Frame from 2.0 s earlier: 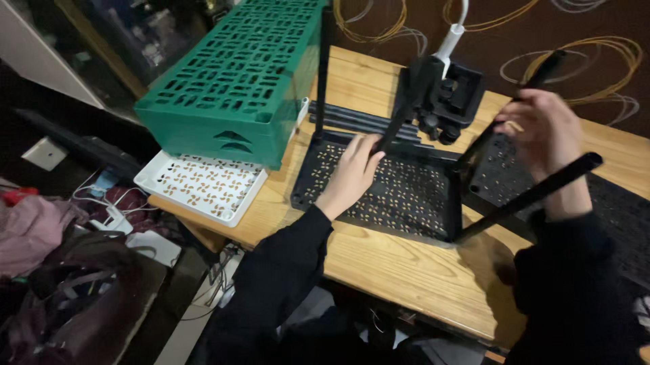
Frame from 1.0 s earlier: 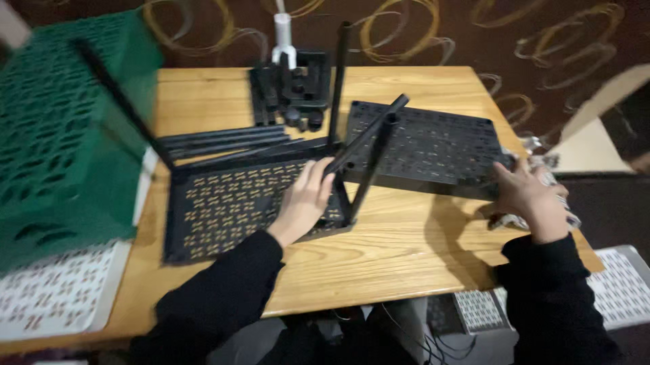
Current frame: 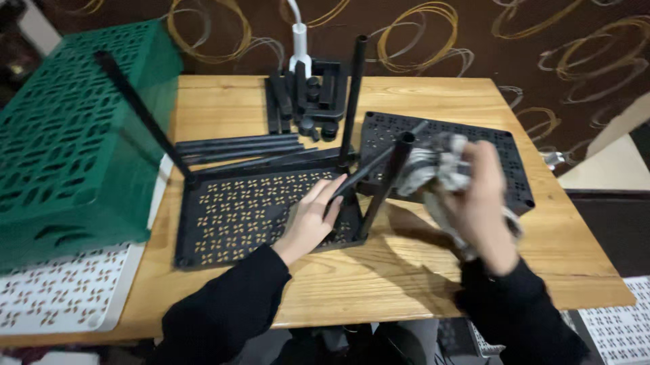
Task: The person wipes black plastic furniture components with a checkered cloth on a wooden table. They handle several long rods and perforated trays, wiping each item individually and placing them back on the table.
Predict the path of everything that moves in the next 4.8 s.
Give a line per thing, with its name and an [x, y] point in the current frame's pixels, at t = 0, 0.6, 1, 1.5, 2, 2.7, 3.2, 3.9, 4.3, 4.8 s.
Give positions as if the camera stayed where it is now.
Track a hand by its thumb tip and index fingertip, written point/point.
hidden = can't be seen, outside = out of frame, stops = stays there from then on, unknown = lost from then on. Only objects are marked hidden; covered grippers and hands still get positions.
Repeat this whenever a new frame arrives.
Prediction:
checkered cloth: [442, 177] [407, 235] [227, 211] [253, 240] [263, 228] [260, 216] [267, 222] [264, 228] [278, 238] [286, 240]
black plastic rod: [374, 162] [311, 177] [245, 181] [247, 194] [258, 191] [267, 175] [260, 196] [258, 208] [267, 213] [275, 216]
left hand: [340, 200]/[343, 176] [285, 217]/[283, 196] [226, 238]/[200, 213] [226, 235]/[192, 217] [206, 239]/[193, 226] [231, 249]/[216, 243] [227, 248]/[213, 239] [218, 245]/[207, 231] [217, 245]/[208, 231] [230, 249]/[217, 237]
right hand: [438, 178]/[457, 151] [423, 204]/[425, 205] [236, 225]/[192, 213] [246, 210]/[221, 198] [263, 206]/[240, 185] [234, 226]/[220, 218] [243, 235]/[222, 219] [235, 241]/[218, 218] [228, 239]/[222, 217] [231, 230]/[235, 218]

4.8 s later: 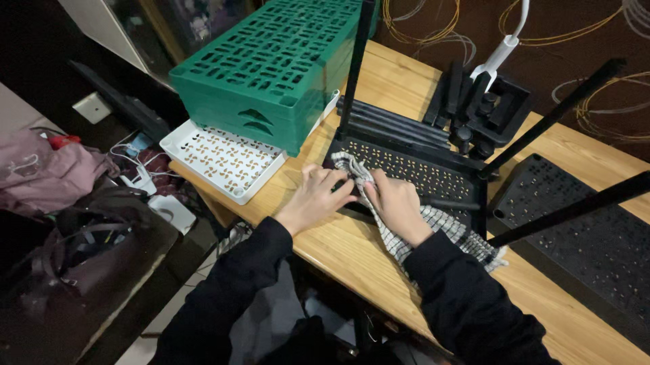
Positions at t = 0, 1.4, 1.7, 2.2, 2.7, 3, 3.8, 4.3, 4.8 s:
checkered cloth: [421, 223] [416, 211] [419, 207] [431, 179] [421, 165] [427, 168] [428, 181] [416, 191] [417, 228]
black plastic rod: [406, 198] [397, 178] [386, 180] [363, 177] [360, 175] [364, 174] [346, 174] [346, 175] [343, 182]
left hand: [353, 201]/[351, 186] [351, 195]/[339, 187] [350, 196]/[324, 193] [318, 193]/[294, 194] [316, 194]/[294, 193] [316, 194]/[293, 191] [342, 182]/[344, 158] [342, 183]/[346, 157] [339, 187]/[345, 160]
right hand: [363, 187]/[371, 179] [385, 173]/[400, 174] [390, 168]/[402, 167] [442, 143]/[440, 148] [435, 140]/[435, 134] [432, 137]/[438, 121] [453, 140]/[452, 133] [422, 169]/[432, 166] [419, 187]/[414, 186]

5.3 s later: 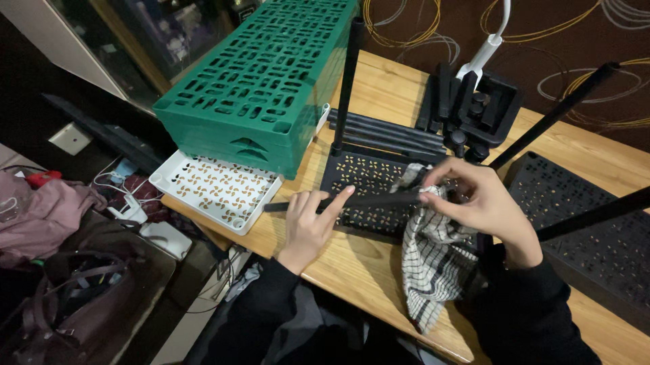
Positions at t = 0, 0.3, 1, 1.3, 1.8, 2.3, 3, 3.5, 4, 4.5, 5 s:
checkered cloth: [437, 248] [437, 253] [430, 251] [431, 253] [428, 234] [425, 252] [427, 249] [430, 240] [421, 245] [409, 248] [417, 243]
black plastic rod: [343, 202] [342, 199] [340, 202] [339, 205] [340, 208] [333, 221] [323, 218] [309, 212] [309, 217] [301, 228] [307, 224]
left hand: [334, 210]/[349, 187] [332, 207]/[347, 184] [330, 210]/[352, 188] [333, 211]/[358, 192] [345, 213]/[341, 198] [340, 233]/[343, 208] [324, 225]/[338, 211] [306, 217]/[320, 200] [306, 220]/[324, 203] [307, 227]/[321, 214] [312, 225]/[328, 210]
right hand: [427, 201]/[426, 187] [425, 211]/[420, 193] [430, 204]/[417, 174] [432, 206]/[418, 161] [429, 188]/[424, 169] [430, 217]/[417, 197] [420, 205]/[420, 198] [425, 185]/[419, 176] [408, 196]/[398, 182] [400, 204]/[388, 197] [408, 202]/[403, 196]

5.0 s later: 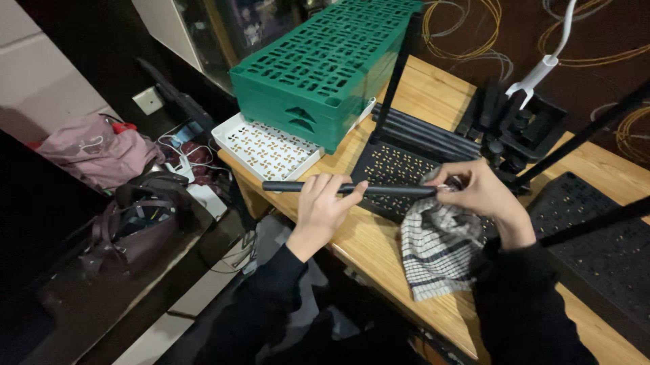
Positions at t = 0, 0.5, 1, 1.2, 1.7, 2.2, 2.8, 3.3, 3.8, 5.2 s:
checkered cloth: [440, 243] [440, 232] [444, 209] stops
black plastic rod: [349, 189] [340, 123] [340, 115] [348, 117] [370, 136] [369, 136] [372, 148] stops
left hand: [349, 197]/[366, 185] [347, 148]/[339, 134] [346, 136]/[343, 125] [351, 142]/[348, 129] [363, 165]/[360, 148] [364, 167]/[361, 152] [387, 134]/[381, 127] [379, 141]/[380, 132] [380, 137]/[379, 132] [380, 135]/[381, 120]
right hand: [440, 196]/[436, 190] [426, 180]/[418, 161] [354, 186]/[352, 176] [351, 188]/[352, 180] [353, 194]/[350, 177] [353, 190]/[352, 175] [394, 130]/[396, 121] [385, 125]/[391, 121] [385, 127]/[391, 122] [378, 91]/[387, 110]

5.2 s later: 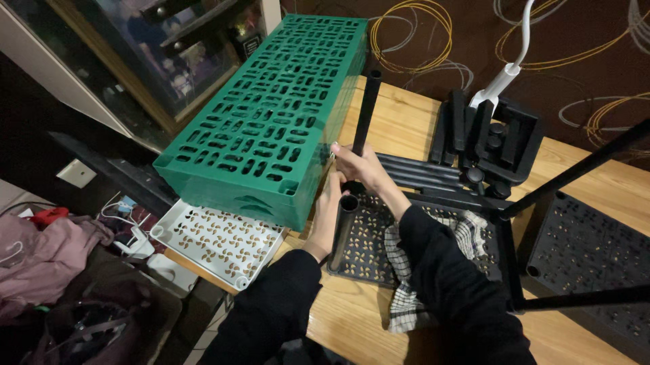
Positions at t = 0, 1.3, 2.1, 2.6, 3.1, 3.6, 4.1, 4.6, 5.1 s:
checkered cloth: [427, 253] [427, 253] [427, 253] [432, 286] [447, 294] [451, 292] [454, 295] [460, 296] [465, 307]
black plastic rod: [365, 122] [406, 117] [407, 234] [398, 249] [425, 221] [425, 216] [423, 220] [416, 219] [405, 247]
left hand: [347, 192]/[344, 176] [347, 202]/[348, 175] [396, 324]/[411, 308] [395, 295]/[407, 277] [438, 270]/[453, 254] [444, 265]/[453, 249] [438, 264]/[456, 248] [432, 258]/[464, 252] [446, 275]/[486, 281]
right hand: [335, 144]/[349, 162] [384, 130]/[379, 140] [403, 209]/[397, 235] [410, 266]/[415, 233] [465, 285]/[470, 270] [454, 275]/[469, 262] [470, 259]/[481, 252] [455, 285]/[459, 275] [472, 305]/[477, 292]

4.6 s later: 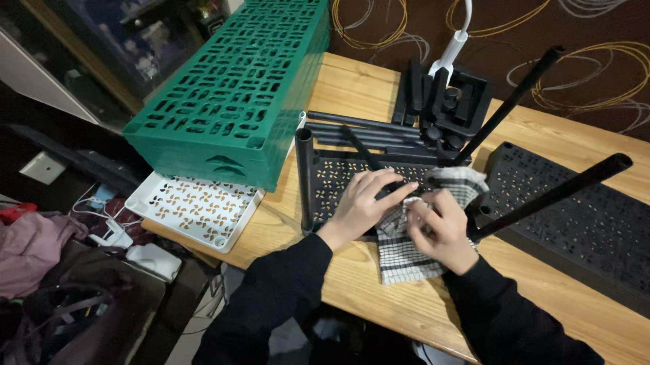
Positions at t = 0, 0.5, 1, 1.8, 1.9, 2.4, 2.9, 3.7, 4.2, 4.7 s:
checkered cloth: [416, 228] [422, 240] [424, 250] [426, 250] [426, 250] [422, 248] [416, 251] [412, 250] [415, 246] [413, 253]
black plastic rod: [374, 162] [365, 188] [373, 196] [377, 192] [374, 194] [367, 192] [377, 187] [370, 186] [372, 191] [378, 174]
left hand: [390, 197]/[416, 185] [404, 211]/[435, 208] [427, 236]/[431, 218] [426, 225]/[438, 217] [427, 225]/[439, 217] [424, 224]/[435, 214] [422, 226]/[428, 221] [428, 229]/[428, 222] [426, 227]/[448, 225] [426, 236]/[432, 241]
right hand: [411, 217]/[412, 205] [427, 235]/[430, 220] [443, 248]/[469, 242] [452, 231]/[457, 223] [452, 231]/[459, 222] [448, 240]/[453, 223] [442, 237]/[446, 226] [440, 242]/[435, 231] [455, 234]/[451, 225] [445, 238]/[439, 235]

